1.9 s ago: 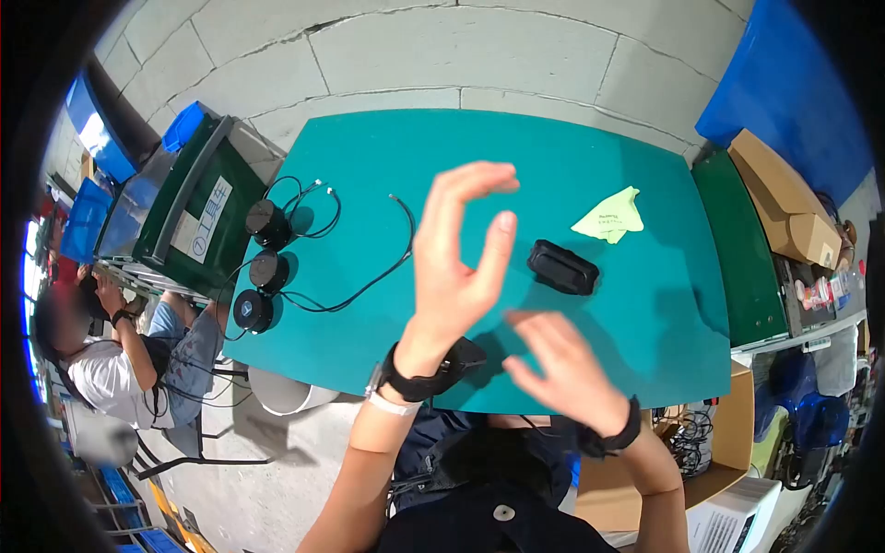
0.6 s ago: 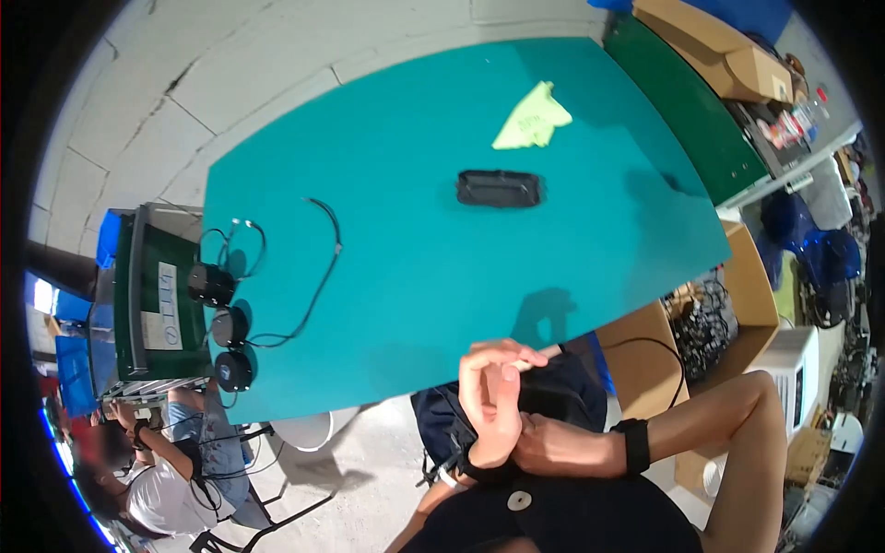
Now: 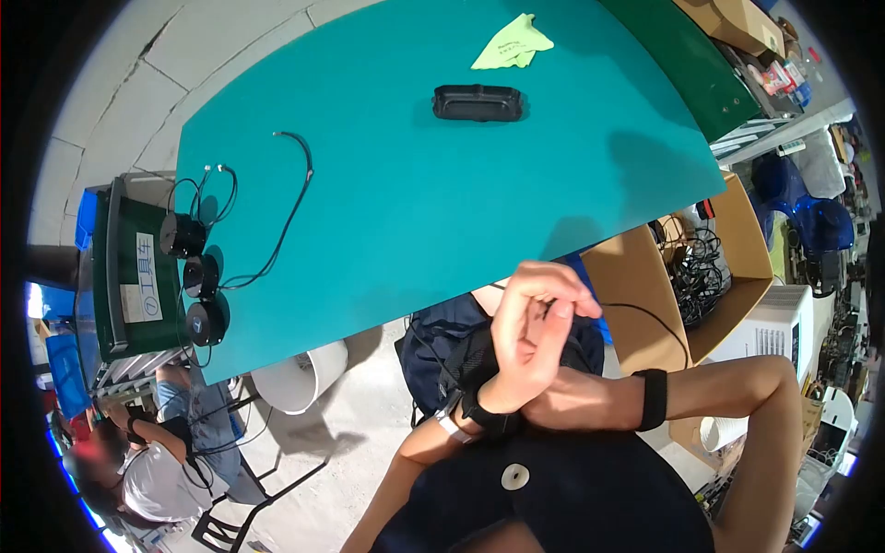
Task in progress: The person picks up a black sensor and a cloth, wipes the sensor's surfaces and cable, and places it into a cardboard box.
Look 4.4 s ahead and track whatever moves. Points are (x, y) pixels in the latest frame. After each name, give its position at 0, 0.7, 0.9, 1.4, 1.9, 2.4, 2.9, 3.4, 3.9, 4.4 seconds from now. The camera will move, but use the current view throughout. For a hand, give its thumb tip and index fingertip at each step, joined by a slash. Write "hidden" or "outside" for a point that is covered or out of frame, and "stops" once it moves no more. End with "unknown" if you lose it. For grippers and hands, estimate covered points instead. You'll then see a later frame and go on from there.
small black lens cap: hidden hidden hidden (499, 119) (493, 110) (489, 102) stops
left hand: (568, 304)/(573, 293) (572, 283)/(573, 276) (573, 287)/(575, 280) (465, 277)/(465, 274) (479, 243)/(485, 236) (552, 325)/(541, 260) (543, 398)/(545, 376) (547, 395)/(547, 373) (545, 401)/(543, 376) (539, 408)/(526, 405)
right hand: (530, 409)/(532, 406) (548, 413)/(552, 399) (549, 403)/(556, 391) (514, 125)/(485, 110) (498, 91)/(471, 80) (444, 177)/(412, 156) (496, 303)/(489, 302) (506, 302)/(498, 308) (514, 310)/(504, 313) (511, 334)/(504, 334)

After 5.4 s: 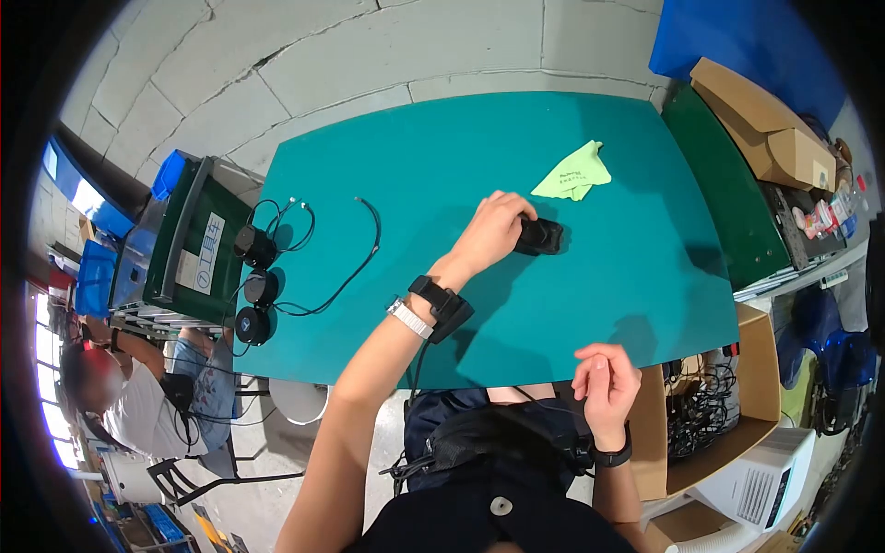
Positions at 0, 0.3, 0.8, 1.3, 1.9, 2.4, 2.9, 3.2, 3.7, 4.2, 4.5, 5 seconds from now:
small black lens cap: (524, 221) (518, 223) (506, 227) (506, 227) (506, 227) hidden hidden hidden hidden hidden hidden hidden
left hand: (512, 220)/(529, 212) (538, 261)/(548, 229) (584, 410)/(582, 367) (584, 418)/(583, 380) (368, 309)/(364, 261) (377, 309)/(360, 291) (492, 258)/(482, 261) (493, 259)/(485, 256) (491, 245)/(485, 245) (492, 237)/(486, 240) (536, 277)/(528, 276) (523, 267)/(518, 259)
right hand: (598, 353)/(582, 353) (619, 316)/(603, 318) (579, 256)/(566, 255) (535, 278)/(521, 273) (422, 441)/(415, 371) (414, 412)/(403, 378) (372, 376)/(341, 354) (360, 360)/(356, 348) (353, 347)/(339, 337) (359, 363)/(342, 356) (341, 308)/(345, 297) (338, 310)/(346, 294)

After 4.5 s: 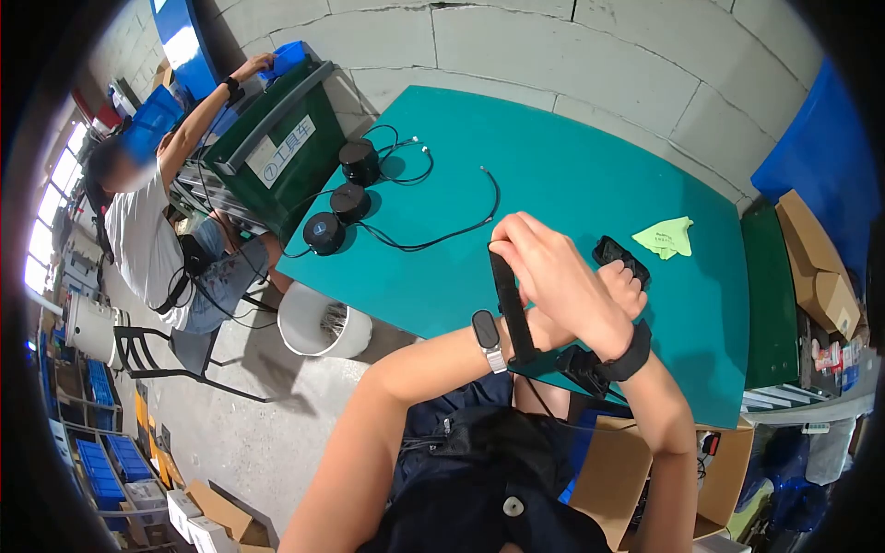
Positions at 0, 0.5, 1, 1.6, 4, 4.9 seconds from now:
black oblong case: (621, 259) (621, 259) (621, 259) (621, 259) (835, 249) hidden
left hand: (628, 303)/(623, 299) (624, 290)/(623, 282) (616, 272)/(612, 271) (606, 298)/(606, 291) (523, 323)/(523, 323) (332, 237)/(304, 216)
right hand: (495, 250)/(506, 242) (496, 250)/(511, 240) (515, 324)/(508, 310) (629, 267)/(620, 237) (843, 247)/(854, 241) (661, 240)/(664, 238)

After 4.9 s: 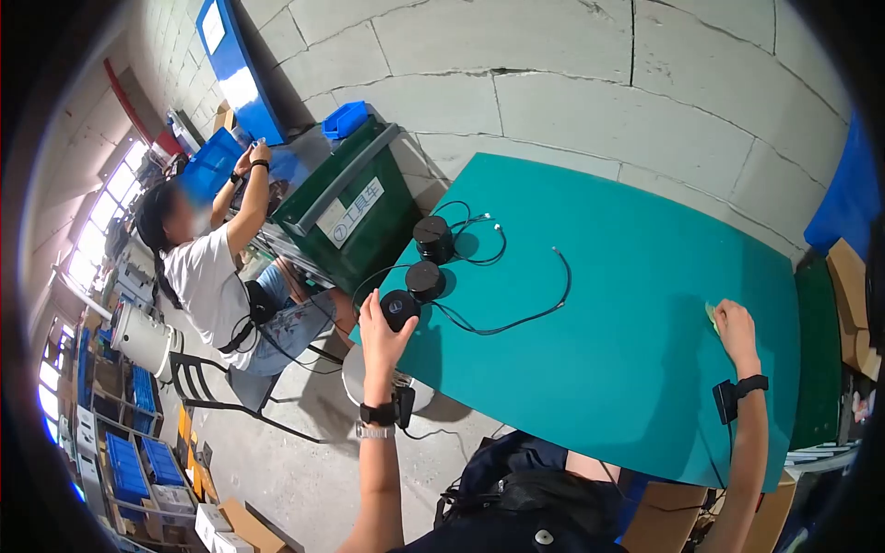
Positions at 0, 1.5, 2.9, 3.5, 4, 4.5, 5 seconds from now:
black round sensor with cable: (400, 308) (637, 300) (641, 317) (643, 318) (636, 324) (634, 309) (641, 307)
light green cloth: (712, 315) (679, 303) (663, 320) (666, 327) (666, 324) (657, 312) (667, 305)
left hand: (408, 316)/(380, 294) (642, 307)/(640, 284) (648, 350)/(658, 292) (648, 336)/(648, 295) (643, 343)/(650, 302) (641, 314)/(639, 289) (636, 305)/(639, 294)
right hand: (720, 315)/(722, 313) (693, 286)/(692, 292) (654, 331)/(676, 296) (660, 324)/(672, 298) (663, 327)/(670, 314) (668, 318)/(668, 294) (662, 325)/(670, 306)

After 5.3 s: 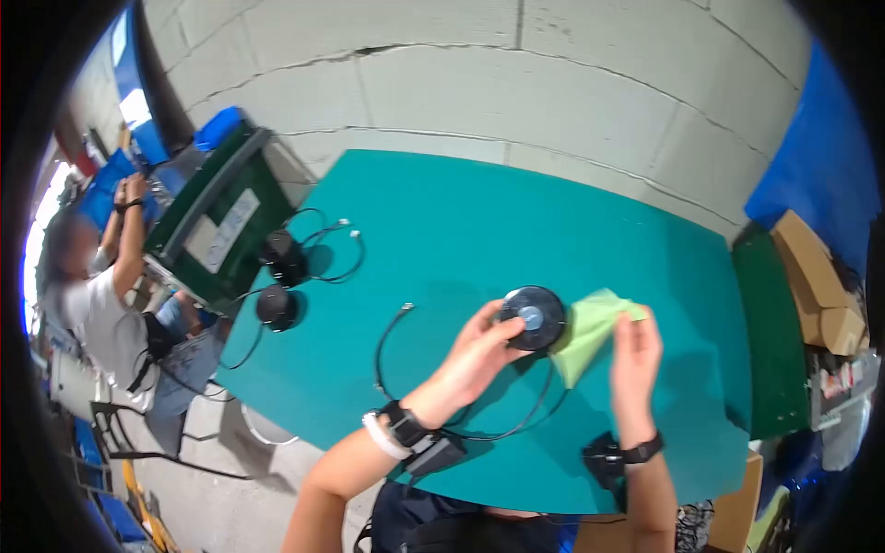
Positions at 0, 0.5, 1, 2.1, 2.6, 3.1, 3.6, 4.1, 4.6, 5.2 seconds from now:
black round sensor with cable: (532, 318) (538, 322) (537, 315) (545, 327) (546, 337) (534, 344) (533, 345) (560, 319) (542, 324) (549, 346)
light green cloth: (588, 329) (575, 329) (575, 335) (579, 346) (585, 346) (571, 354) (555, 360) (573, 335) (569, 338) (583, 347)
left hand: (517, 318)/(523, 300) (526, 319)/(537, 304) (522, 312)/(535, 302) (540, 332)/(539, 294) (541, 339)/(543, 303) (540, 332)/(536, 308) (541, 338)/(538, 310) (541, 329)/(542, 320) (531, 326)/(544, 319) (550, 347)/(546, 311)
right hand: (620, 315)/(613, 314) (582, 336)/(579, 308) (573, 340)/(568, 319) (566, 352)/(564, 329) (578, 346)/(576, 331) (567, 354)/(563, 343) (556, 349)/(552, 334) (588, 327)/(581, 300) (575, 339)/(575, 311) (579, 349)/(579, 329)

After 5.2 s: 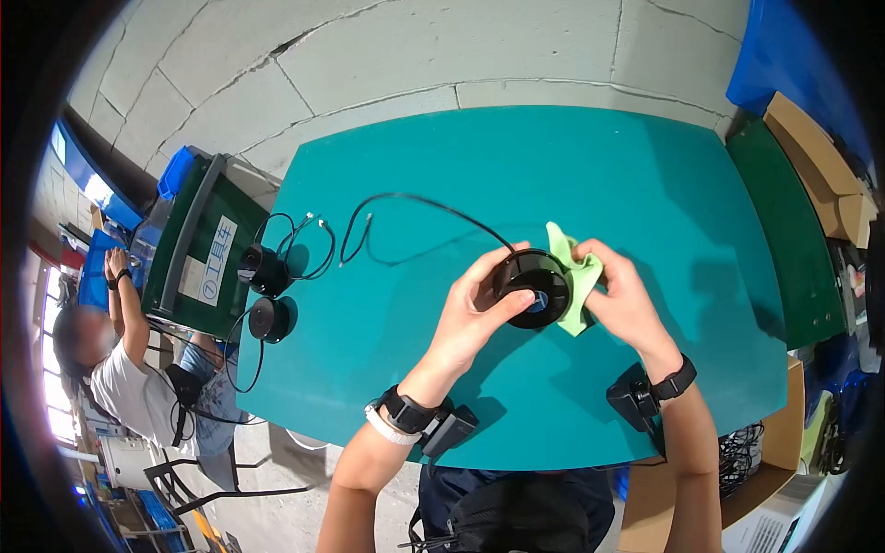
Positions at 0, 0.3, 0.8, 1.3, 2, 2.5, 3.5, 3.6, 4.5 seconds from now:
black round sensor with cable: (532, 289) (538, 301) (528, 287) (521, 277) (518, 282) (513, 292) (528, 289) (529, 297) (534, 280)
light green cloth: (577, 281) (572, 266) (575, 266) (562, 270) (523, 271) (530, 273) (542, 281) (556, 277) (564, 275)
left hand: (531, 290)/(521, 250) (544, 312)/(536, 268) (529, 290)/(519, 250) (500, 263)/(518, 246) (496, 270)/(516, 245) (482, 262)/(533, 250) (521, 278)/(537, 258) (537, 296)/(545, 261) (541, 307)/(536, 244)
right hand: (573, 284)/(568, 261) (578, 276)/(568, 256) (582, 272)/(563, 250) (574, 269)/(553, 247) (539, 308)/(529, 286) (542, 312)/(531, 290) (536, 293)/(544, 251) (556, 273)/(555, 248) (540, 297)/(561, 238)

